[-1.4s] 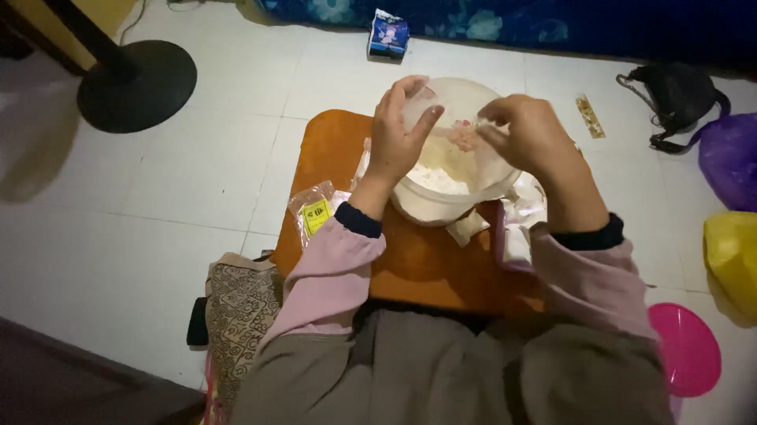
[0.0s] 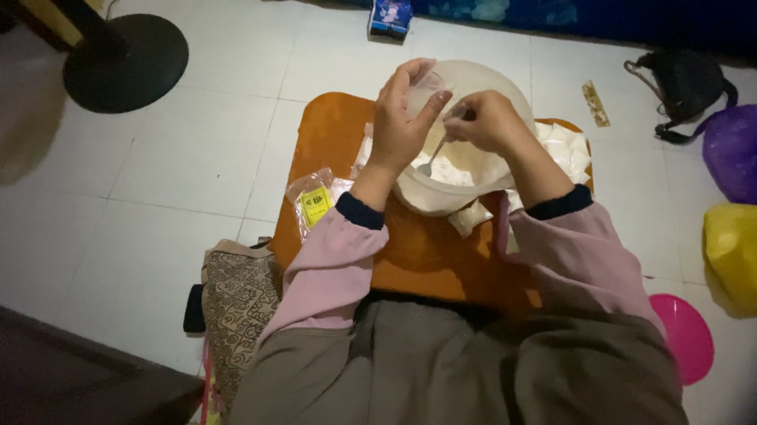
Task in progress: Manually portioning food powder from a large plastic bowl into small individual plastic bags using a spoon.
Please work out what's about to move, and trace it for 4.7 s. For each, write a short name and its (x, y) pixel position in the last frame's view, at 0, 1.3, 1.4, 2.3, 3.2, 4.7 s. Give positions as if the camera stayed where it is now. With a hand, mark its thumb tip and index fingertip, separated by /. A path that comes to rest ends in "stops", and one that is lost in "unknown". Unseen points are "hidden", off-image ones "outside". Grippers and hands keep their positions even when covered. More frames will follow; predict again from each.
long metal spoon: (439, 148) (539, 91) (552, 83) (522, 70) (494, 94) (448, 111)
small clear plastic bag: (423, 90) (438, 98) (441, 100) (442, 99) (437, 102) (414, 83)
left hand: (449, 94)/(432, 64) (464, 110)/(449, 80) (465, 113)/(452, 81) (472, 119)/(453, 82) (469, 120)/(456, 84) (435, 85)/(423, 61)
right hand: (449, 129)/(451, 125) (592, 66)/(588, 68) (613, 57)/(608, 61) (566, 35)/(563, 42) (523, 83)/(533, 84) (466, 94)/(463, 94)

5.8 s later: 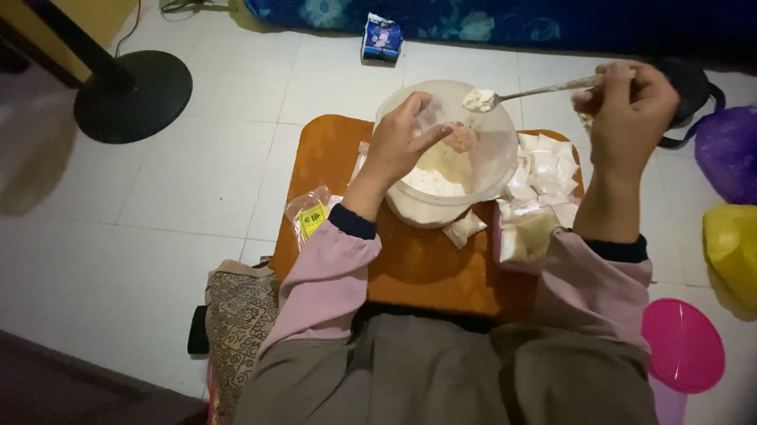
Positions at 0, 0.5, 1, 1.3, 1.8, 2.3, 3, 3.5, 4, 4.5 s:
long metal spoon: (539, 91) (519, 85) (466, 111) (461, 119) (471, 115) (541, 79) (457, 134) (438, 174) (447, 155) (512, 115)
small clear plastic bag: (428, 119) (437, 118) (429, 115) (430, 115) (426, 116) (407, 102) (402, 102) (410, 105) (409, 104) (419, 111)
left hand: (451, 128)/(434, 105) (457, 133)/(439, 109) (454, 129)/(437, 109) (451, 123)/(437, 107) (448, 119)/(440, 104) (419, 103)/(417, 85) (413, 103)/(413, 85) (424, 109)/(417, 89) (425, 110)/(418, 87) (439, 115)/(427, 93)
right hand: (618, 64)/(604, 69) (588, 48)/(573, 55) (477, 107)/(476, 104) (472, 112)/(465, 118) (491, 107)/(482, 116) (614, 78)/(616, 78) (469, 123)/(471, 117) (442, 169)/(442, 170) (469, 111)/(464, 118) (564, 93)/(550, 95)

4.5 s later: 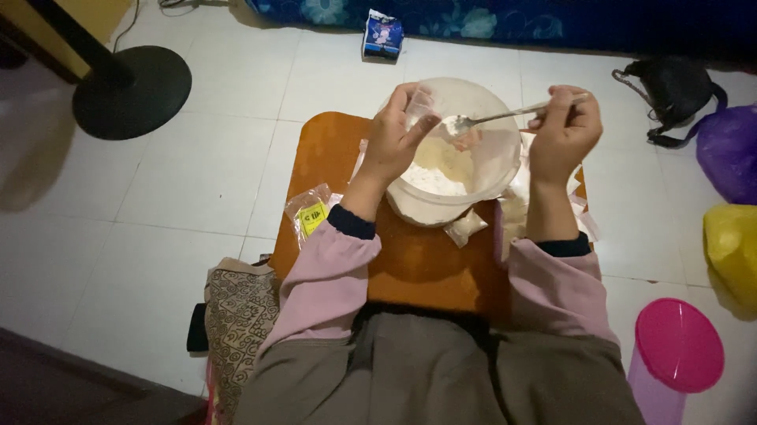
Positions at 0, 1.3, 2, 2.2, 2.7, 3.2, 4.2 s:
long metal spoon: (513, 112) (487, 121) (459, 120) (438, 130) (454, 123) (541, 88) (478, 114)
left hand: (440, 113)/(428, 90) (451, 117)/(436, 105) (426, 114)/(416, 90) (431, 118)/(419, 94) (435, 117)/(423, 93) (450, 129)/(434, 104) (453, 128)/(434, 110)
right hand: (567, 90)/(552, 92) (515, 125)/(505, 128) (483, 95)/(475, 97) (440, 120)/(441, 122) (483, 96)/(475, 101) (608, 61)/(594, 62) (502, 109)/(501, 112)

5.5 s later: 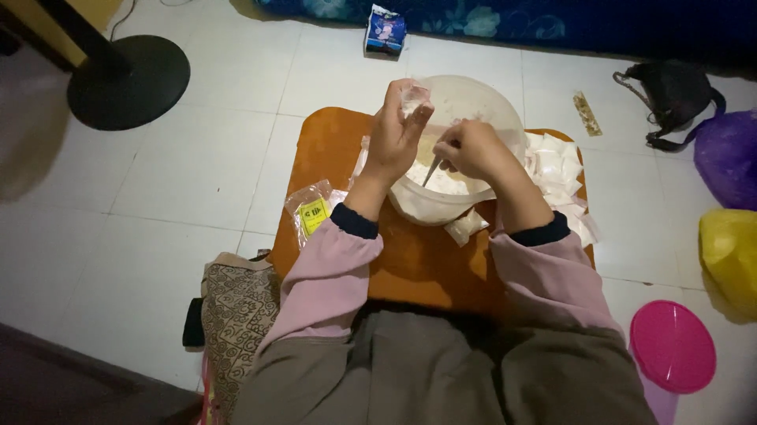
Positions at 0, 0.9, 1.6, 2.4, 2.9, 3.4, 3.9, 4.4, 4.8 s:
long metal spoon: (434, 164) (461, 114) (535, 117) (562, 83) (489, 101) (520, 108) (477, 128) (437, 168) (446, 137)
small clear plastic bag: (414, 102) (408, 99) (436, 111) (440, 115) (436, 114) (427, 110) (401, 98) (404, 100) (409, 101)
left hand: (428, 106)/(421, 87) (425, 98)/(419, 85) (456, 118)/(439, 97) (457, 132)/(439, 102) (453, 130)/(438, 103) (449, 113)/(434, 101) (413, 107)/(411, 88) (414, 104)/(415, 89) (422, 106)/(420, 93)
right hand: (439, 150)/(442, 157) (499, 86)/(486, 92) (590, 97)/(574, 100) (648, 53)/(631, 55) (519, 79)/(516, 82) (583, 122)/(569, 127) (506, 100)/(505, 105) (442, 155)/(444, 156) (466, 117)/(465, 119)

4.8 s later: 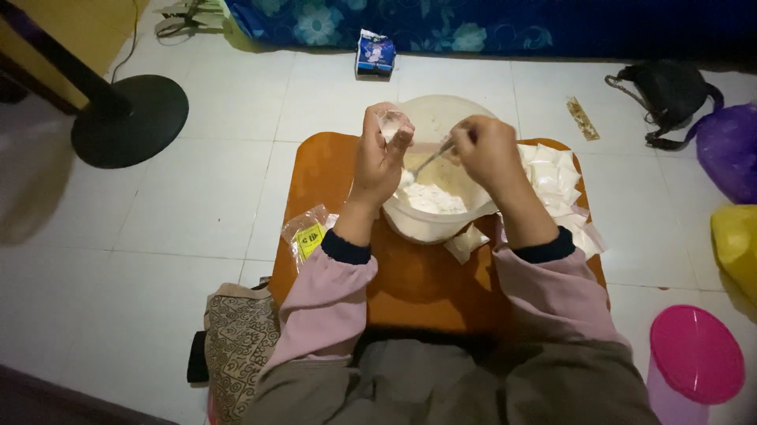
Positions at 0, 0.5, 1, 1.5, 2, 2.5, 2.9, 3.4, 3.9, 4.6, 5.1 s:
long metal spoon: (435, 155) (513, 114) (529, 91) (515, 94) (462, 125) (499, 114) (510, 103) (438, 184) (441, 162) (520, 106) (487, 111)
small clear plastic bag: (393, 125) (411, 130) (422, 137) (425, 136) (421, 135) (416, 128) (396, 126) (398, 127) (403, 130) (418, 136) (424, 137)
left hand: (406, 130)/(403, 116) (431, 138)/(416, 118) (441, 149)/(421, 123) (443, 151)/(425, 124) (441, 152)/(425, 125) (431, 135)/(421, 117) (407, 129)/(410, 114) (407, 128)/(407, 118) (421, 132)/(408, 119) (438, 148)/(419, 125) (442, 151)/(423, 127)
right hand: (453, 134)/(453, 135) (564, 85)/(559, 87) (602, 53)/(592, 57) (580, 56)/(573, 61) (484, 114)/(482, 109) (544, 124)/(546, 130) (538, 88)/(537, 89) (440, 165)/(442, 166) (451, 136)/(453, 137) (587, 77)/(577, 77) (540, 76)/(537, 80)

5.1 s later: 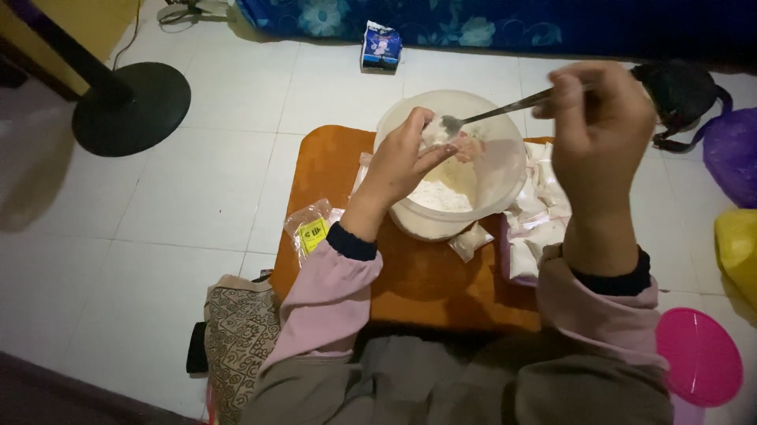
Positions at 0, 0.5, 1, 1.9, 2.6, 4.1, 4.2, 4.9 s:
long metal spoon: (504, 109) (487, 133) (523, 142) hidden hidden hidden hidden hidden
small clear plastic bag: (435, 133) (430, 130) (421, 124) (422, 125) (432, 128) (441, 151) stops
left hand: (454, 148)/(435, 124) (451, 141)/(434, 122) (436, 127)/(423, 112) (441, 125)/(422, 114) (445, 129)/(424, 114) (431, 124)/(433, 127) stops
right hand: (562, 74)/(557, 78) (512, 142)/(514, 150) (559, 128)/(556, 121) (495, 178)/(487, 170) (458, 131)/(456, 121) (462, 136)/(458, 140) (463, 136)/(458, 138) (456, 147)/(458, 134)

